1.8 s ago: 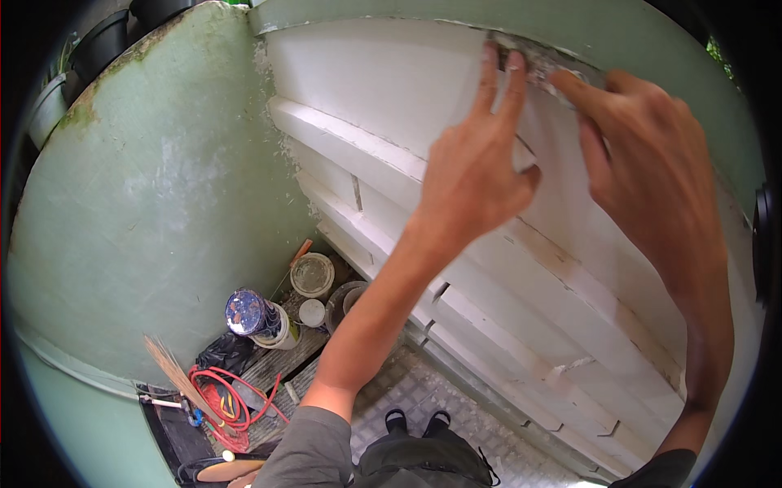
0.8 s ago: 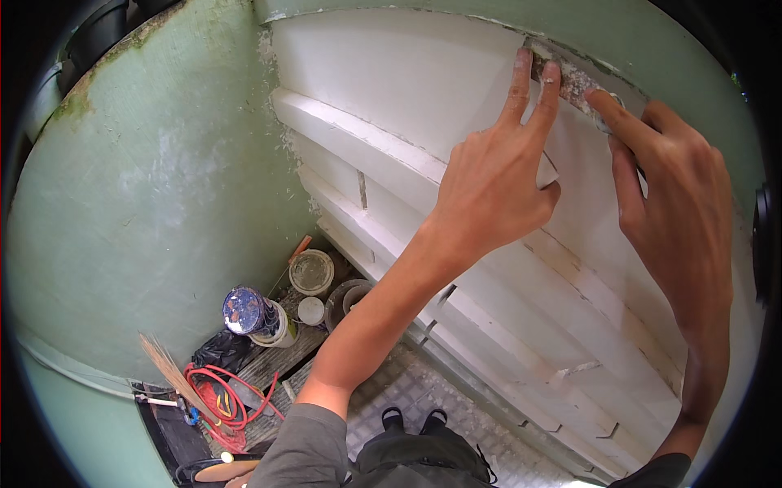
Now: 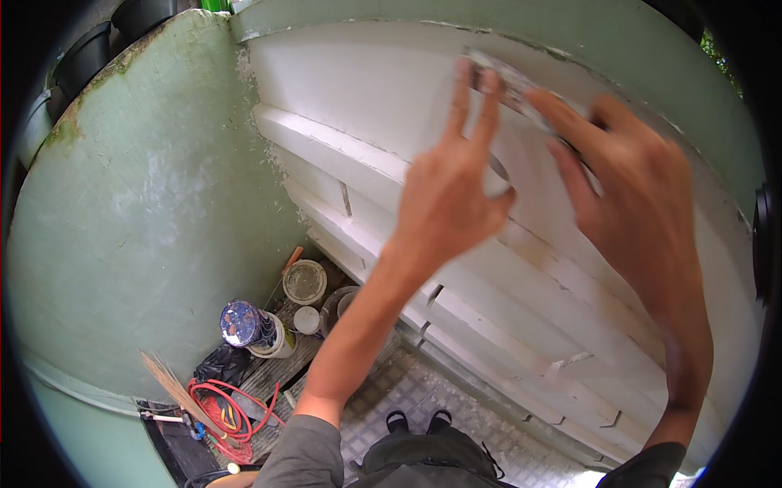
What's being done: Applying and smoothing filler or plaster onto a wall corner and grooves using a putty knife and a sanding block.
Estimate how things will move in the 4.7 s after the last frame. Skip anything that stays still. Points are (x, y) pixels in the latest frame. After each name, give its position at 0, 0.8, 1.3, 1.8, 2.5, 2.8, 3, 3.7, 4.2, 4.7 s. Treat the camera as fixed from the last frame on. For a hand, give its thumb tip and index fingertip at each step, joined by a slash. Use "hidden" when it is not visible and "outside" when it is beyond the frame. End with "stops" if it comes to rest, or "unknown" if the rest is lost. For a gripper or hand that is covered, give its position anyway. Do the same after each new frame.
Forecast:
putty knife with black handle: (541, 110) (611, 123) (582, 103) (608, 121) (579, 96) (550, 86) (587, 107) (576, 104) (550, 89) (532, 77)
white folded sandpaper: (495, 176) (557, 186) (542, 172) (560, 188) (535, 167) (514, 157) (537, 174) (534, 167) (511, 153) (497, 140)
left hand: (498, 185)/(485, 69) (546, 197)/(550, 75) (539, 182)/(526, 70) (545, 194)/(543, 74) (527, 183)/(517, 67) (515, 167)/(495, 56) (524, 178)/(519, 65) (520, 174)/(512, 62) (509, 169)/(496, 60) (490, 152)/(473, 48)
right hand: (574, 144)/(538, 94) (639, 161)/(614, 116) (621, 146)/(592, 103) (633, 150)/(605, 102) (604, 128)/(574, 82) (602, 130)/(578, 89) (606, 137)/(582, 95) (597, 134)/(568, 91) (585, 128)/(553, 84) (560, 104)/(523, 65)

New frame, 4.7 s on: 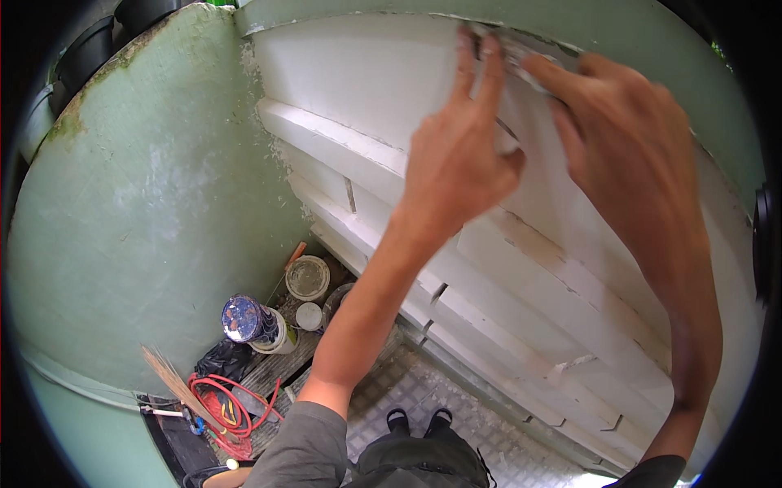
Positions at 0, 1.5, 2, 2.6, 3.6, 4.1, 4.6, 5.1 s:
putty knife with black handle: (542, 74) (659, 151) (654, 143) (641, 132) (636, 135) (613, 111) (582, 94) (585, 100)
white folded sandpaper: (506, 138) (614, 210) (603, 199) (586, 190) (578, 198) (561, 174) (534, 161) (537, 165)
left hand: (499, 150)/(483, 43) (601, 217)/(603, 98) (587, 212)/(590, 94) (573, 205)/(585, 92) (560, 202)/(576, 88) (553, 183)/(562, 74) (529, 174)/(525, 66) (529, 171)/(524, 62)
right hand: (571, 103)/(534, 61) (679, 189)/(647, 119) (675, 167)/(643, 109) (667, 167)/(632, 104) (660, 169)/(617, 101) (644, 145)/(597, 82) (612, 130)/(559, 74) (610, 125)/(557, 69)

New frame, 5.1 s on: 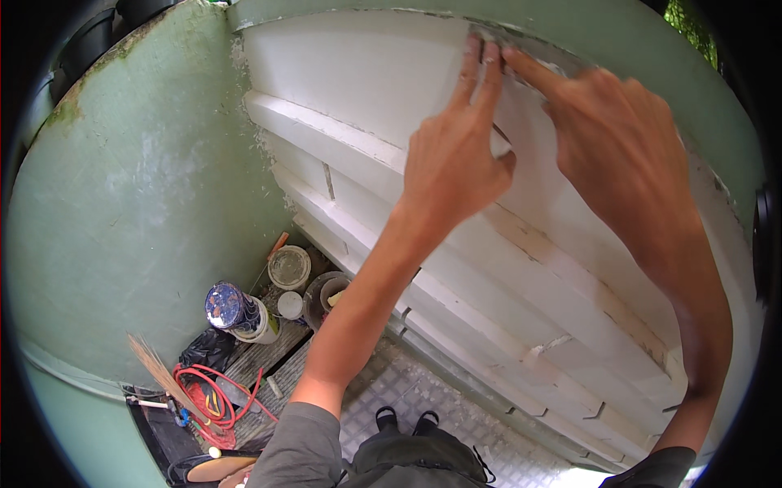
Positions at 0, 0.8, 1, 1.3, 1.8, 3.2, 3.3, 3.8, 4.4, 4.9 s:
putty knife with black handle: (542, 78) (535, 74) (506, 55) (511, 65) (506, 174) (663, 172) (658, 162) (641, 149) (647, 156) (601, 119)
white folded sandpaper: (500, 142) (492, 141) (470, 120) (473, 125) (463, 218) (603, 214) (601, 208) (584, 195) (586, 201) (554, 172)
left hand: (493, 149)/(485, 47) (482, 151)/(477, 52) (466, 135)/(453, 41) (464, 143)/(454, 48) (467, 225)/(464, 122) (588, 217)/(609, 106) (583, 212)/(599, 101) (575, 203)/(588, 93) (572, 197)/(586, 89) (550, 178)/(553, 70)
right hand: (564, 98)/(511, 49) (559, 96)/(506, 47) (529, 76)/(475, 36) (533, 81)/(479, 39) (537, 220)/(499, 151) (683, 214)/(690, 190) (677, 205)/(684, 179) (668, 196)/(674, 170) (663, 191)/(670, 164) (637, 171)/(642, 144)

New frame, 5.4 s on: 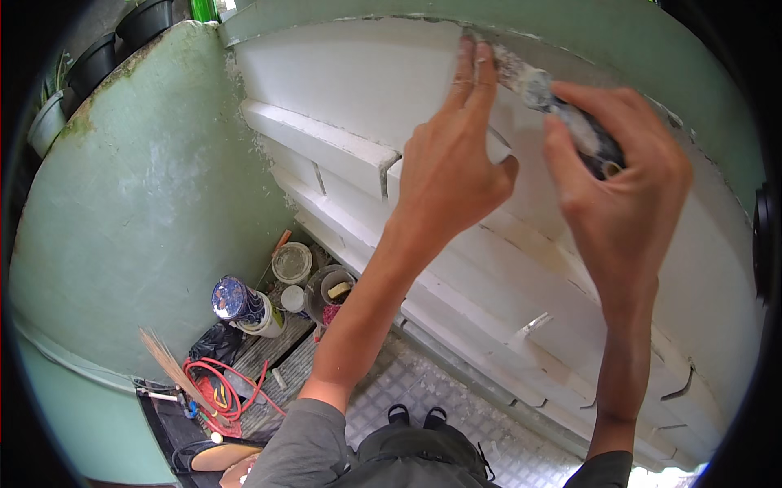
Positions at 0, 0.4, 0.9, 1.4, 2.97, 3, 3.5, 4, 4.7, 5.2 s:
putty knife with black handle: (534, 88) (526, 88) (568, 101) (571, 98) (468, 56) (461, 56) (624, 144) (610, 133) (590, 128) (565, 95)
white folded sandpaper: (497, 146) (494, 145) (525, 156) (525, 152) (450, 114) (447, 115) (568, 196) (558, 189) (536, 182) (519, 153)
left hand: (499, 153)/(482, 47) (494, 151)/(475, 46) (516, 159)/(500, 50) (520, 162)/(504, 52) (461, 126)/(433, 31) (457, 126)/(431, 30) (560, 201)/(566, 77) (548, 193)/(553, 75) (533, 186)/(534, 72) (522, 163)/(515, 52)
right hand: (574, 127)/(569, 97) (566, 126)/(559, 98) (594, 134)/(593, 104) (596, 134)/(597, 104) (504, 85)/(503, 64) (495, 88)/(495, 66) (649, 190)/(652, 158) (635, 179)/(639, 146) (620, 171)/(623, 137) (605, 139)/(602, 107)

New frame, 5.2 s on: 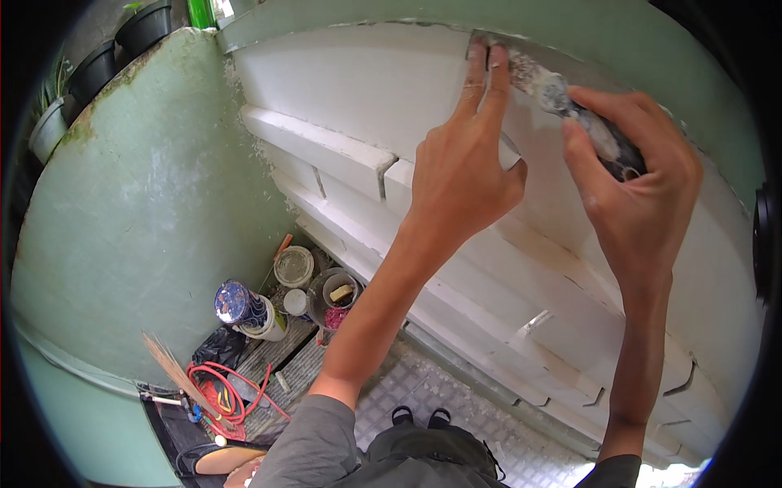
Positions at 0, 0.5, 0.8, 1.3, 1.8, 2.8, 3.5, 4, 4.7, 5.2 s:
putty knife with black handle: (550, 93) (552, 83) (565, 100) (534, 95) (483, 64) (470, 76) (611, 240) (610, 276) (617, 276) (565, 239)
white folded sandpaper: (508, 151) (509, 144) (528, 162) (492, 156) (455, 125) (453, 134) (439, 78) (462, 72) (475, 55) (451, 47)
left hand: (512, 161)/(500, 52) (503, 156)/(489, 47) (517, 172)/(503, 58) (489, 161)/(477, 53) (452, 136)/(440, 42) (449, 143)/(430, 46) (397, 59)/(355, 49) (499, 73)/(405, 37) (519, 68)/(415, 33) (489, 54)/(394, 29)
right hand: (591, 134)/(586, 102) (581, 113)/(578, 85) (593, 134)/(591, 104) (562, 129)/(560, 97) (505, 89)/(503, 63) (485, 101)/(483, 75) (604, 281)/(618, 265) (608, 317)/(626, 290) (611, 320)/(629, 288) (583, 283)/(584, 246)

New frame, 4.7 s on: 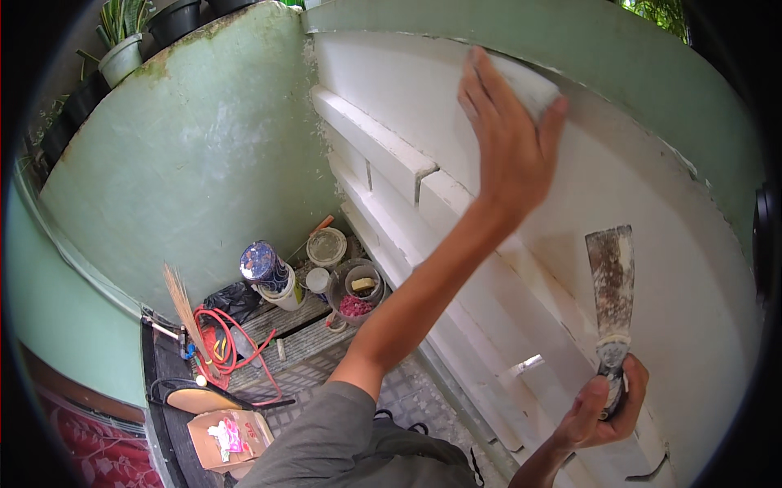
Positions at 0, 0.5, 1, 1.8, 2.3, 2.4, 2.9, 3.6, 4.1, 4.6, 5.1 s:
putty knife with black handle: (613, 337) (573, 286) (531, 262) (529, 267) (530, 263) (531, 265) (531, 268) (527, 266) (531, 270) (530, 269) (535, 274)
white folded sandpaper: (519, 85) (500, 73) (473, 67) (448, 61) (464, 67) (515, 89) (534, 105) (441, 63) (486, 77) (484, 75) (480, 73)
left hand: (559, 104)/(469, 54) (534, 87)/(452, 48) (515, 77)/(436, 51) (491, 71)/(424, 48) (516, 83)/(443, 52) (535, 91)/(452, 54) (535, 95)/(462, 62) (494, 75)/(428, 53) (552, 92)/(469, 54) (542, 96)/(463, 55) (537, 92)/(463, 54)
right hand: (593, 380)/(622, 353) (579, 335)/(589, 297) (541, 298)/(549, 260) (537, 303)/(548, 267) (539, 304)/(549, 267) (541, 304)/(550, 267) (538, 306)/(550, 269) (539, 308)/(550, 271) (536, 307)/(548, 271) (539, 308)/(553, 272) (542, 312)/(556, 275)

